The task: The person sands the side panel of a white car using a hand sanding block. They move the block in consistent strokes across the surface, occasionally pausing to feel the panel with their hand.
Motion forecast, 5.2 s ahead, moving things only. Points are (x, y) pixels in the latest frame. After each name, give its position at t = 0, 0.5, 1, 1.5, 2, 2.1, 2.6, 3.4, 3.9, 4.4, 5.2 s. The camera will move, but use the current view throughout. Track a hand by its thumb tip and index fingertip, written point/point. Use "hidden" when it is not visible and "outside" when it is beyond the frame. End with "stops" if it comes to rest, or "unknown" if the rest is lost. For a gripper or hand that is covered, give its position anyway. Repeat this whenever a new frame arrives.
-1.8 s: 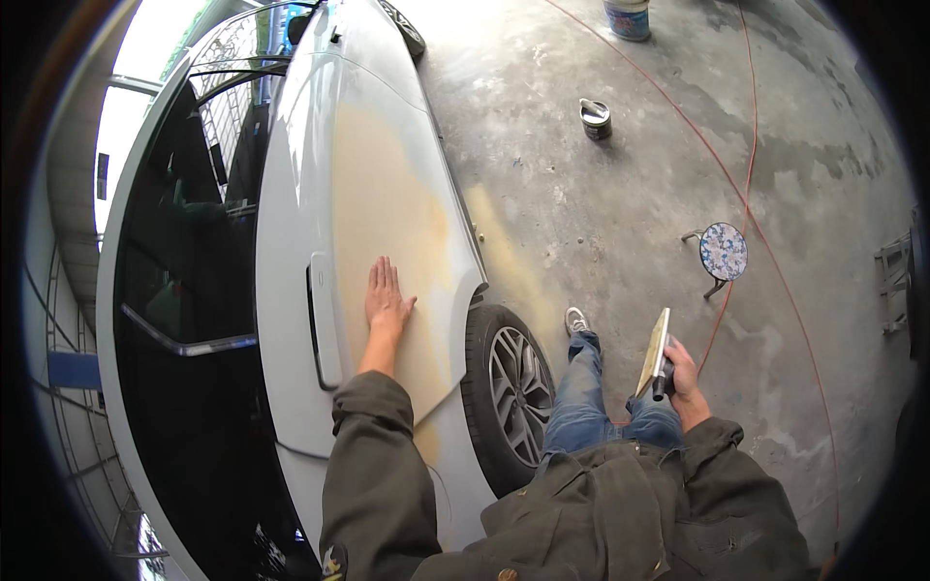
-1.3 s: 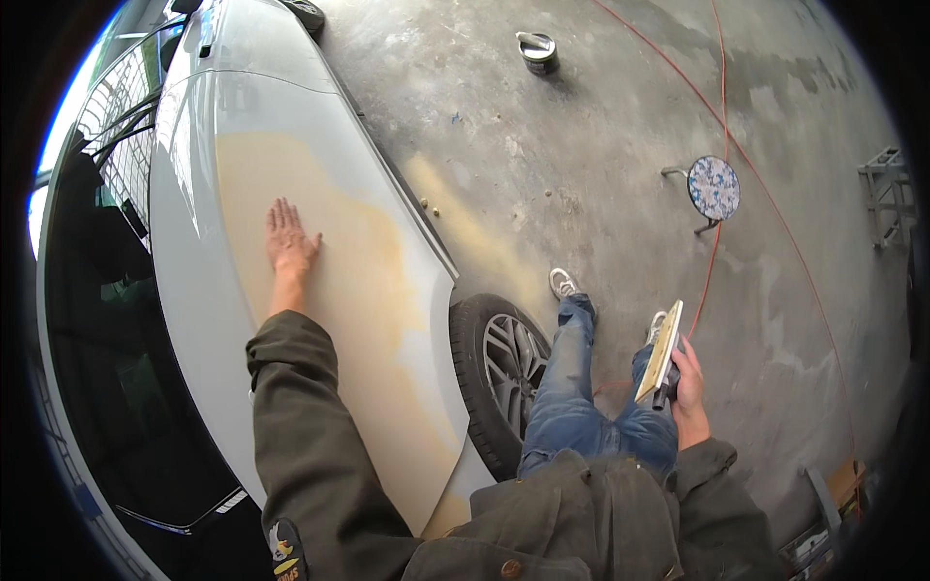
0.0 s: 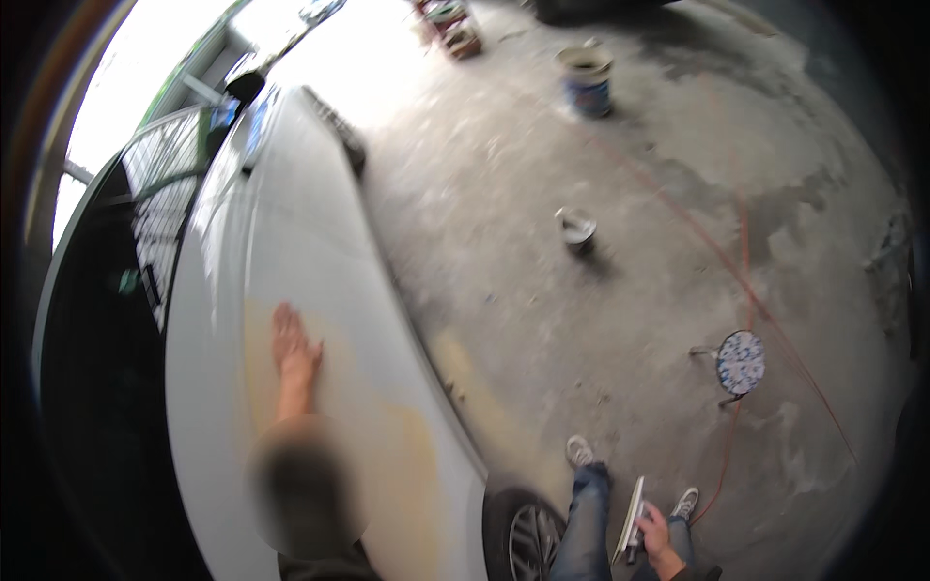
hand sanding block with black handle: (634, 523) (692, 514) (754, 513) (720, 577) outside outside outside (353, 525) (311, 456) outside (382, 562)
yellow perforated sandpaper sheet: (628, 520) (685, 511) (746, 514) (714, 578) outside outside outside hidden hidden hidden hidden
left hand: (321, 343)/(293, 310) (345, 438)/(311, 399) (418, 556)/(375, 533) outside outside outside outside outside unknown
right hand: (635, 521)/(640, 503) (701, 507)/(697, 487) (763, 508)/(753, 489) (744, 563)/(713, 578) outside outside outside (338, 519)/(346, 478) (301, 435)/(306, 397) outside/(360, 551) (378, 555)/(377, 523)

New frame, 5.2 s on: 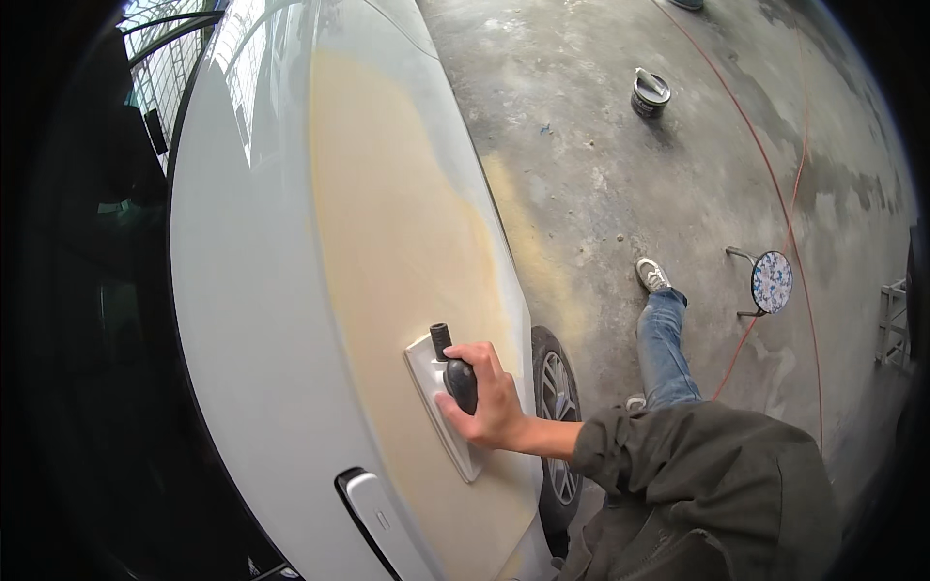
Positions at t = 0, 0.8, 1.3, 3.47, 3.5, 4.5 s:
hand sanding block with black handle: (448, 401) (447, 354) (410, 245) (379, 164) (382, 206) (447, 316)
right hand: (441, 391)/(450, 344) (440, 347)/(451, 299) (403, 223)/(422, 183) (370, 135)/(393, 97) (373, 178)/(391, 132) (442, 313)/(453, 265)

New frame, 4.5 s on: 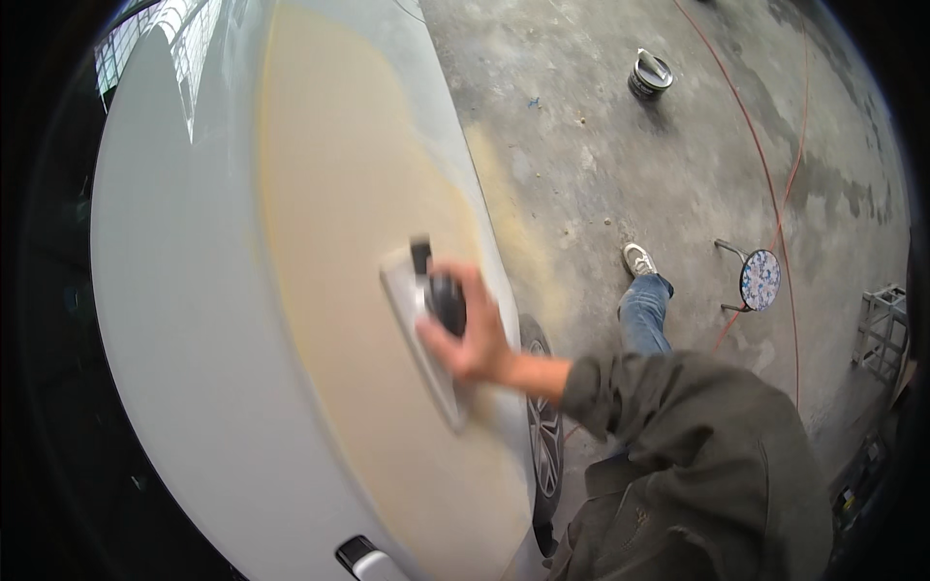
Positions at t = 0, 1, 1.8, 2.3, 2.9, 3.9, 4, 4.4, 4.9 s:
hand sanding block with black handle: (429, 330) (396, 128) (668, 424) (703, 452) (739, 388) (802, 361) (802, 380) (768, 448) (730, 522)
yellow perforated sandpaper sheet: hidden hidden (631, 355) (665, 410) (690, 365) (583, 314) (580, 302) (625, 266) (625, 266)
left hand: outside outside outside (664, 462)/(650, 451) (695, 403)/(681, 407) (603, 339)/(597, 338) (594, 345)/(581, 346) (612, 402)/(596, 394) (653, 401)/(640, 386)
right hand: (423, 325)/(435, 270) (381, 98)/(405, 66) (665, 414)/(648, 400) (693, 437)/(664, 437) (730, 378)/(700, 367) (812, 344)/(810, 347) (812, 362)/(810, 366) (782, 438)/(779, 437) (742, 524)/(742, 516)

